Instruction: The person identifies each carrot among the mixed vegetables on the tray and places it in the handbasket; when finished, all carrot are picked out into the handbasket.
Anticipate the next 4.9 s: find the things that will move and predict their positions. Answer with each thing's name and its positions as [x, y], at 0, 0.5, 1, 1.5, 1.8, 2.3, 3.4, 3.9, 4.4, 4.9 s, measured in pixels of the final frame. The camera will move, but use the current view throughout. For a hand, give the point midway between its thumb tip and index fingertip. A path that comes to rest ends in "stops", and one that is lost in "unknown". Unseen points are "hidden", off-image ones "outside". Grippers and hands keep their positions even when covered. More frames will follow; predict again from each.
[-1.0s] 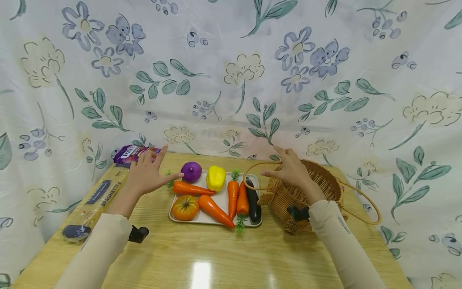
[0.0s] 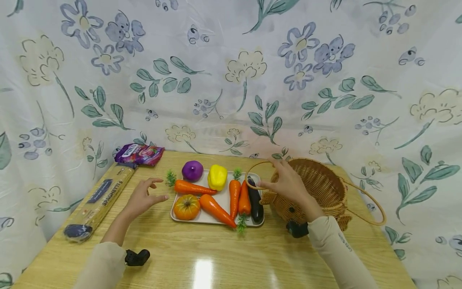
left hand: [160, 187] [166, 203] [169, 207] stops
right hand: [259, 170] [253, 173] [236, 178] [205, 181] [190, 185] [182, 187] [176, 192] [181, 196] [182, 194] [181, 188]

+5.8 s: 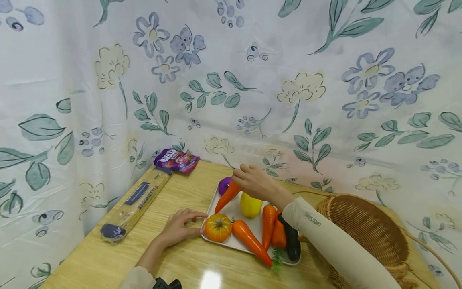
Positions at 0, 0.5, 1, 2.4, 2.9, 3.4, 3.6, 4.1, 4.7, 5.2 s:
orange toy carrot with green leaves: [229, 195] [237, 187] [254, 185] [330, 195] [351, 204] [361, 210] [364, 211] [366, 215] [358, 217] [355, 221]
right hand: [232, 182] [244, 185] [261, 186] [336, 199] [357, 209] [368, 212] [370, 214] [370, 220] [363, 223] [361, 225]

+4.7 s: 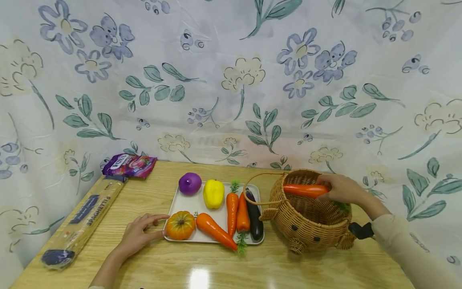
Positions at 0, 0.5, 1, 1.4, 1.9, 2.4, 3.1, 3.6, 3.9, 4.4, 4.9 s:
orange toy carrot with green leaves: [307, 190] [305, 194] [303, 192] [301, 196] [300, 200] [300, 201] stops
right hand: [311, 195] [309, 197] [307, 195] [302, 198] [303, 203] [305, 201] [296, 188] [252, 195] [221, 213] [203, 221] [204, 225]

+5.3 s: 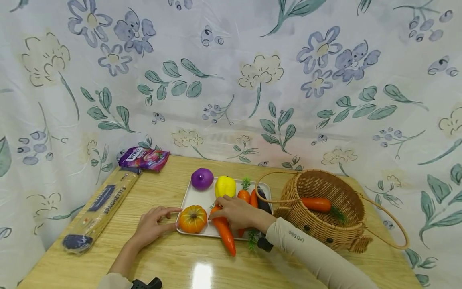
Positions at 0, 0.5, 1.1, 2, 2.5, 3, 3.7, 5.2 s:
thick orange toy carrot: [224, 230] [224, 231] [227, 223] [238, 211] [249, 207] [264, 205] [286, 197] [332, 187]
right hand: [215, 221] [220, 218] [229, 217] [239, 210] [250, 208] [267, 206] [289, 199] [334, 189]

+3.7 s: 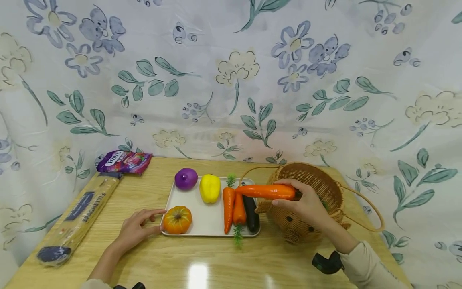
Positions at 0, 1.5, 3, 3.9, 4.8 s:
thick orange toy carrot: [267, 191] [312, 178] [298, 187] [295, 191] [301, 202]
right hand: [269, 194] [313, 180] [296, 187] [294, 193] [299, 205]

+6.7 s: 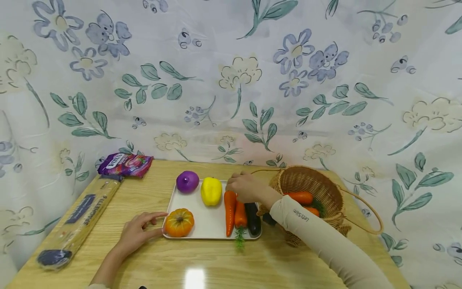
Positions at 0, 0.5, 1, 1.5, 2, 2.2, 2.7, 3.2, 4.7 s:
orange toy carrot with green leaves: [230, 210] [230, 214] [225, 214] [216, 211] [202, 207] [200, 206] [208, 202] [231, 191] [295, 179]
right hand: [227, 193] [224, 201] [222, 206] [216, 207] [204, 207] [202, 206] [210, 202] [232, 191] [300, 180]

